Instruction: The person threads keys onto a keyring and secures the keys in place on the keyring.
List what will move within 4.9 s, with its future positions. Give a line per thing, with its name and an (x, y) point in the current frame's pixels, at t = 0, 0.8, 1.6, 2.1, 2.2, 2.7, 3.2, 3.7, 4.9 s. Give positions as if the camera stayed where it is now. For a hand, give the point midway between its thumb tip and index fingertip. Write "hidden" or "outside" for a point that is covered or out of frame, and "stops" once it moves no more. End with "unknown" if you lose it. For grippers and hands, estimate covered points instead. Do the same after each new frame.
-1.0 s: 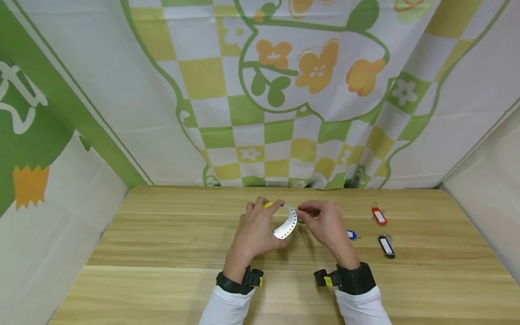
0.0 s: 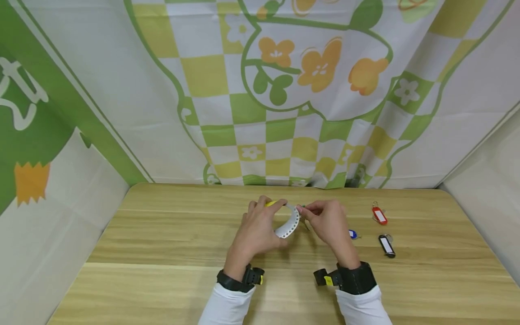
key with green tag: (304, 219) (300, 212) (299, 208) (296, 209) stops

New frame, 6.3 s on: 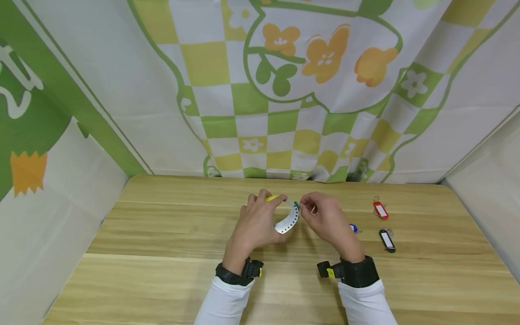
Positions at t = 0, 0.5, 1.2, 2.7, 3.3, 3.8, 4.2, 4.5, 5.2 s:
perforated metal keyring with yellow handle: (284, 215) (284, 217) (283, 216) (283, 219) (282, 218) (280, 215) (279, 212) (275, 208) (275, 208)
key with green tag: (297, 206) (296, 207) (296, 209) (295, 212) (294, 212) (294, 208) (294, 203) (289, 195) (290, 194)
left hand: (280, 215) (278, 216) (279, 216) (277, 220) (276, 219) (277, 215) (275, 213) (269, 208) (270, 206)
right hand: (293, 206) (291, 206) (291, 209) (293, 213) (290, 212) (289, 207) (296, 203) (324, 196) (323, 207)

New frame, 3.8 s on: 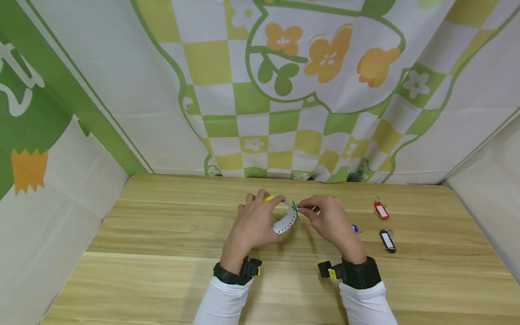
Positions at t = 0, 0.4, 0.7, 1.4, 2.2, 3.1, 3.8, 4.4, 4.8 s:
key with green tag: (295, 208) (294, 203) (290, 195) (291, 194) (298, 207) (300, 211) (297, 209) (296, 208) (295, 204)
left hand: (278, 215) (276, 213) (270, 208) (271, 206) (279, 216) (277, 219) (275, 217) stops
right hand: (290, 207) (296, 203) (325, 196) (324, 207) (292, 208) stops

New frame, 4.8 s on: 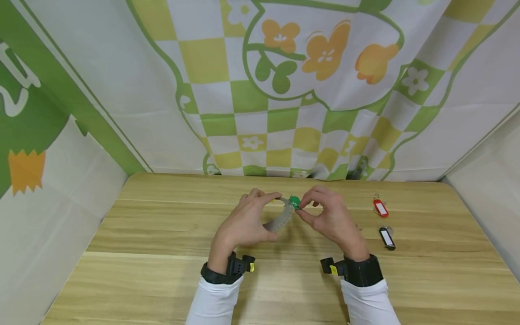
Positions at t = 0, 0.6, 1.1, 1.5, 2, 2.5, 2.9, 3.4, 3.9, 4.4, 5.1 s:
perforated metal keyring with yellow handle: (278, 214) (276, 210) (273, 207) (274, 204) (276, 205) (275, 206) stops
key with blue tag: (341, 224) (341, 224) (341, 224) (338, 221) (334, 206) (318, 208) (314, 209) (311, 208) (306, 210) (298, 214) (296, 216)
left hand: (273, 214) (272, 211) (269, 206) (268, 203) (270, 204) (267, 205) stops
right hand: (291, 210) (296, 207) (326, 208) (329, 221) (330, 203) (314, 194) (308, 196) (307, 196) (301, 199) (292, 203) (291, 204)

